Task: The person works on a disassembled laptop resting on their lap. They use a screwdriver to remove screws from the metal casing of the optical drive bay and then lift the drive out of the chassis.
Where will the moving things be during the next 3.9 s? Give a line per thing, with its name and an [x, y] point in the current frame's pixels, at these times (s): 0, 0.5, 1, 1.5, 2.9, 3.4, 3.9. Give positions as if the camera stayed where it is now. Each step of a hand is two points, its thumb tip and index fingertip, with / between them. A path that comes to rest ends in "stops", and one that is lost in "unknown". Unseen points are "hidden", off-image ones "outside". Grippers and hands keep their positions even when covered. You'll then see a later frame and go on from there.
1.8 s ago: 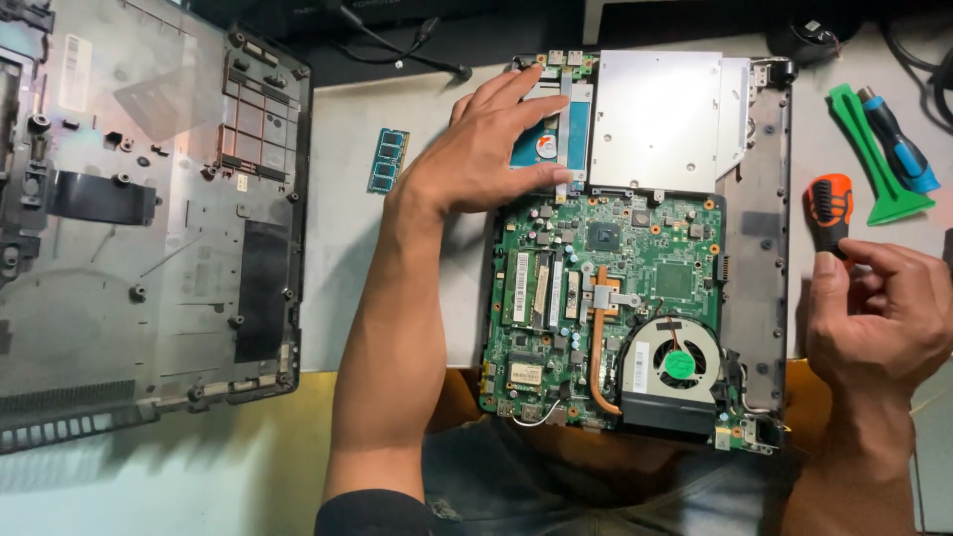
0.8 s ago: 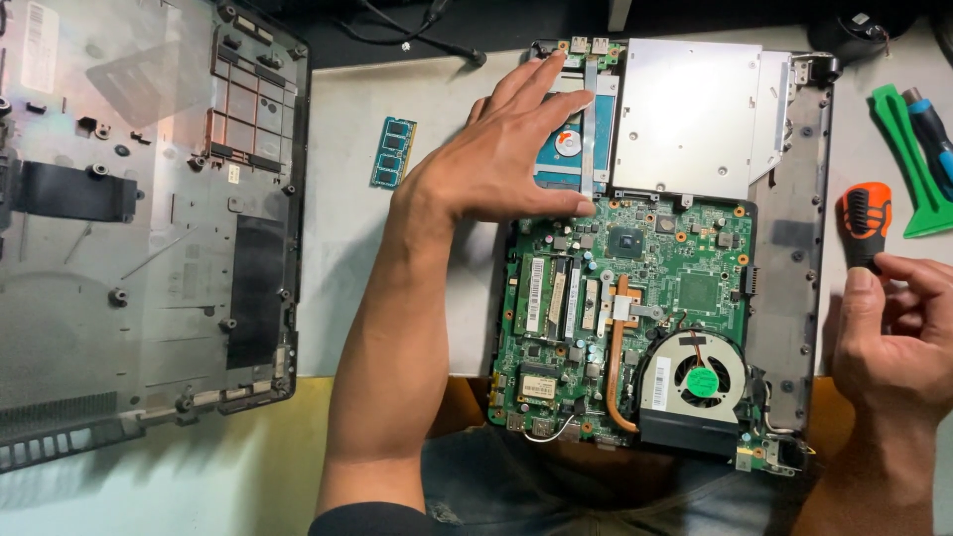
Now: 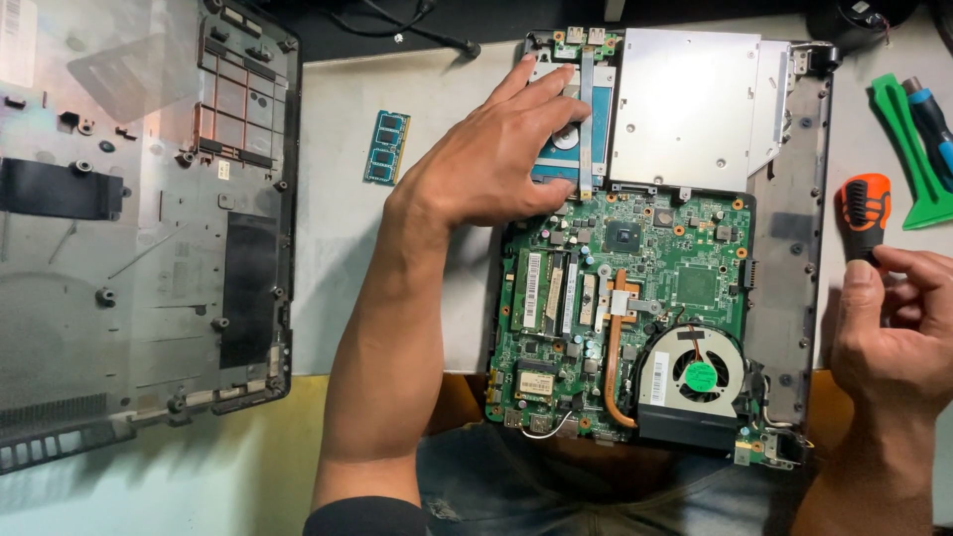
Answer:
left hand: [561, 189]/[584, 117] [567, 195]/[585, 114] [547, 195]/[560, 213] [533, 198]/[568, 211] [562, 168]/[574, 165] [546, 133]/[574, 102] [578, 136]/[581, 117]
right hand: [865, 267]/[879, 258] [864, 267]/[878, 258] [864, 267]/[876, 258] [866, 267]/[879, 257] [857, 262]/[884, 249] [853, 263]/[883, 255] [848, 249]/[885, 255]

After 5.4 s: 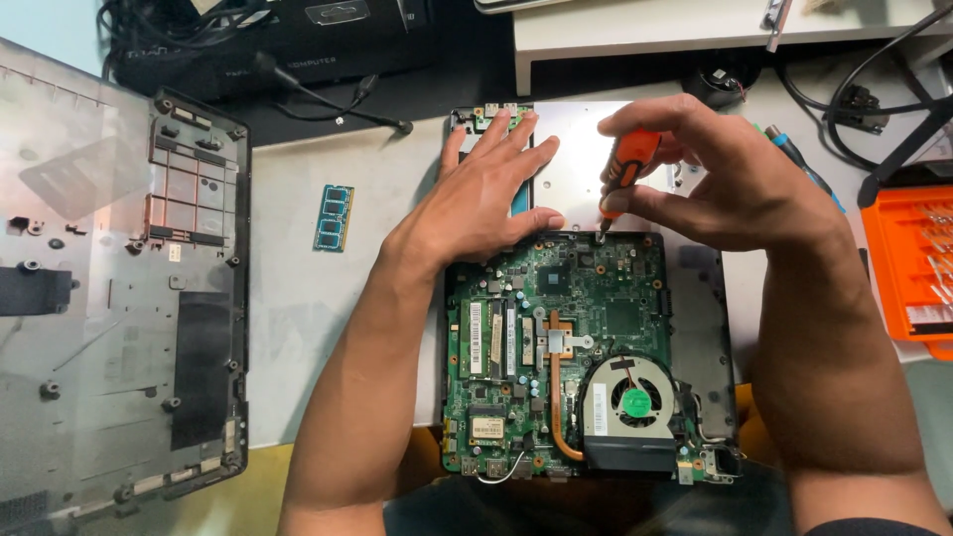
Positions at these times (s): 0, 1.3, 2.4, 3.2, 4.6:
orange and black screwdriver: [622, 173] [633, 184] [639, 189] [643, 191] [637, 183]
left hand: [559, 221]/[556, 137] [561, 220]/[556, 138] [548, 234]/[554, 143] [522, 207]/[534, 137] [523, 209]/[532, 142]
right hand: [617, 207]/[609, 127] [660, 163]/[632, 142] [664, 176]/[649, 152] [673, 188]/[653, 162] [671, 188]/[639, 153]

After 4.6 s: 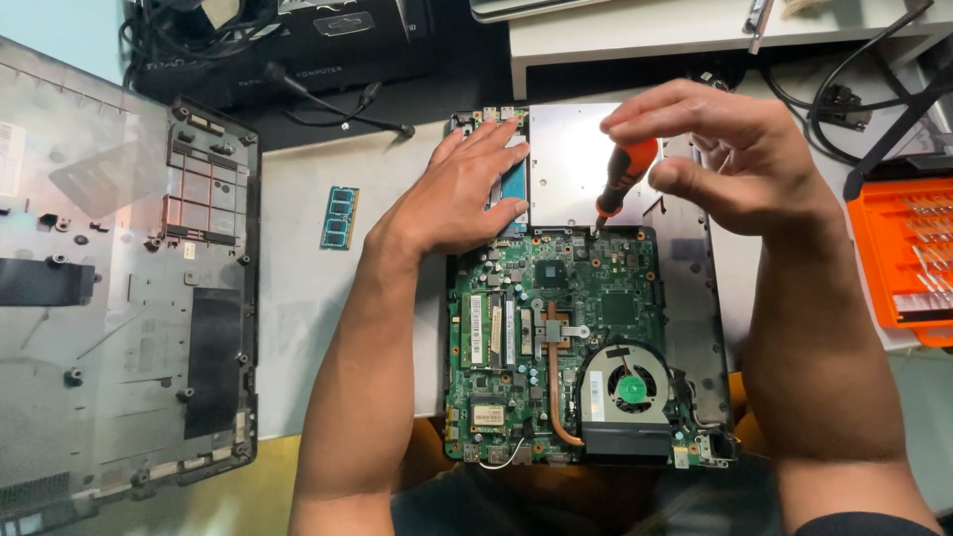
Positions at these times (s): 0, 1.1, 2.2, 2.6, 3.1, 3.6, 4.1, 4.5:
orange and black screwdriver: [622, 174] [616, 175] [621, 176] [621, 177] [627, 182] [628, 176] [639, 153] [653, 131]
left hand: [520, 207]/[527, 143] [520, 207]/[527, 143] [522, 206]/[528, 142] [521, 205]/[527, 144] [522, 205]/[528, 142] [521, 204]/[528, 143] [555, 226]/[564, 178] [592, 212]/[579, 220]
right hand: [654, 178]/[623, 146] [638, 198]/[607, 143] [643, 191]/[609, 143] [646, 194]/[610, 150] [646, 194]/[624, 156] [633, 208]/[623, 146] [651, 165]/[656, 100] [681, 128]/[691, 67]

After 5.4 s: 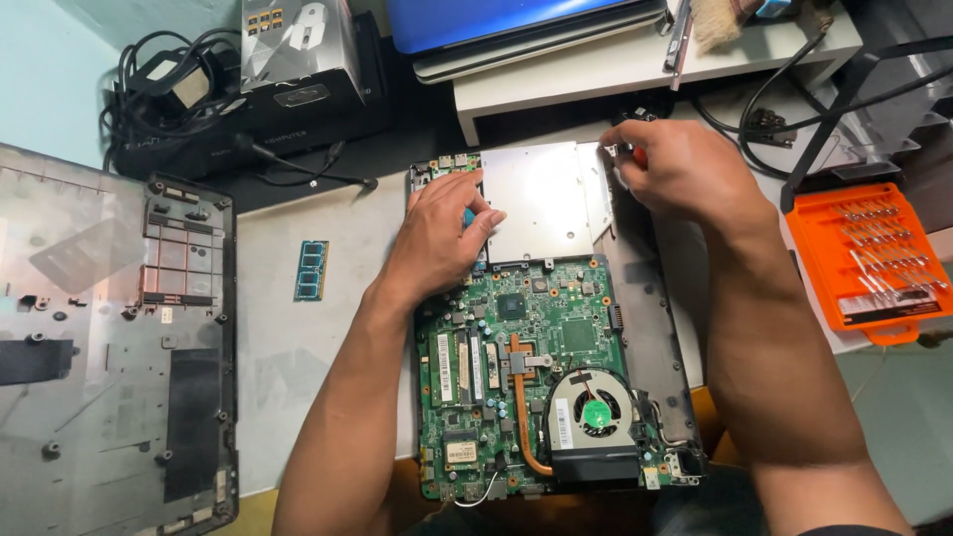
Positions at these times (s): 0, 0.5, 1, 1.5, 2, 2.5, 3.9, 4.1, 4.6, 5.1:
orange and black screwdriver: [637, 155] [630, 151] [644, 139] [659, 126] [674, 113] [675, 56] [648, 73] [653, 69] [668, 76] [615, 117]
left hand: [499, 214]/[483, 221] [501, 220]/[482, 222] [501, 221]/[482, 224] [500, 224]/[479, 227] [496, 230]/[481, 231] [498, 226]/[481, 229] [498, 226]/[481, 227] [499, 220]/[484, 218] [512, 204]/[519, 200] [534, 207]/[543, 214]
right hand: [625, 167]/[611, 144] [620, 154]/[607, 145] [615, 150]/[620, 142] [639, 135]/[644, 129] [665, 139]/[658, 105] [659, 70]/[691, 0] [628, 90]/[642, 36] [632, 86]/[649, 32] [672, 68]/[697, 3] [623, 114]/[637, 50]

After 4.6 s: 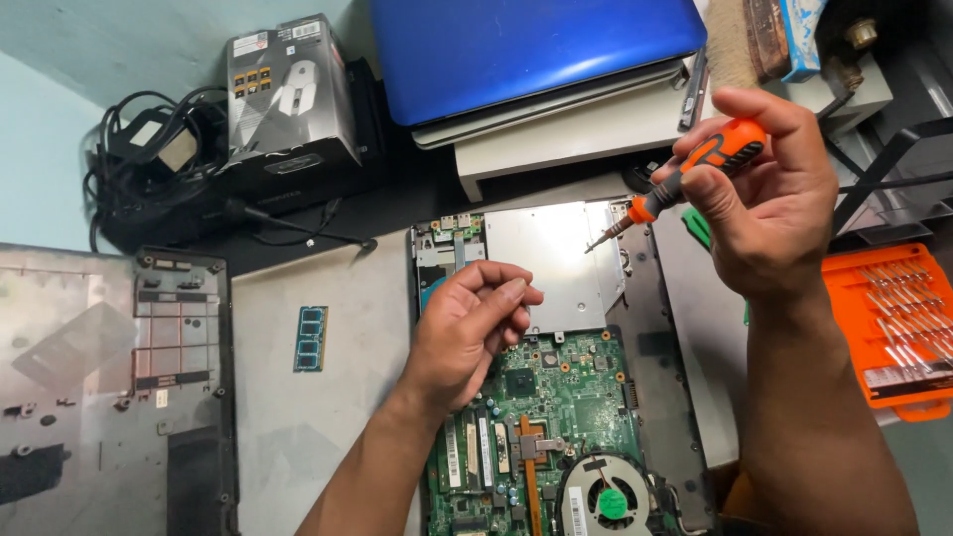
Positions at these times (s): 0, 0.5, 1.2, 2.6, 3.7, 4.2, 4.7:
orange and black screwdriver: [688, 177] [632, 225] [640, 234] [649, 160] [649, 167] [649, 170] [648, 160]
left hand: [519, 287]/[527, 280] [543, 298]/[553, 299] [543, 300]/[548, 301] [515, 295]/[499, 279] stops
right hand: [693, 174]/[720, 102] [640, 226]/[656, 157] [644, 250]/[663, 177] [633, 171]/[660, 119] [622, 182]/[642, 123] [626, 182]/[639, 118] [641, 174]/[646, 108]

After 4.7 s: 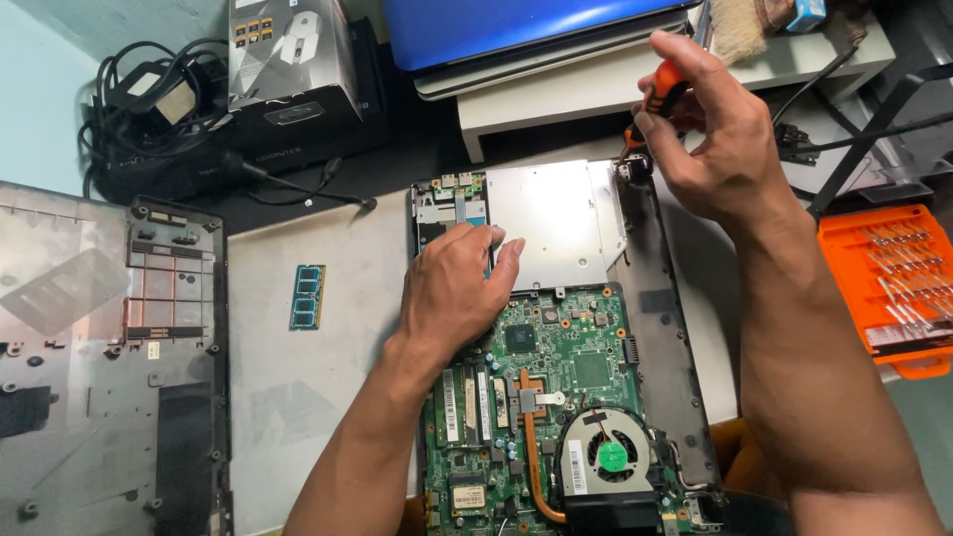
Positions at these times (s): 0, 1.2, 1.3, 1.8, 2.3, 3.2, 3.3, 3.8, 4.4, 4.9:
left hand: [518, 248]/[502, 238] [517, 248]/[500, 237] [516, 249]/[500, 238] [517, 248]/[500, 237] [517, 249]/[500, 237] [518, 250]/[501, 240] [518, 250]/[500, 240] [519, 250]/[500, 239] [523, 311]/[483, 222] [534, 305]/[486, 231]
right hand: [647, 119]/[654, 44] [644, 120]/[662, 44] [649, 116]/[661, 36] [644, 123]/[650, 46] [637, 126]/[652, 45] [637, 126]/[651, 46] [637, 126]/[654, 39] [629, 129]/[658, 34] [641, 124]/[647, 43] [646, 116]/[649, 54]

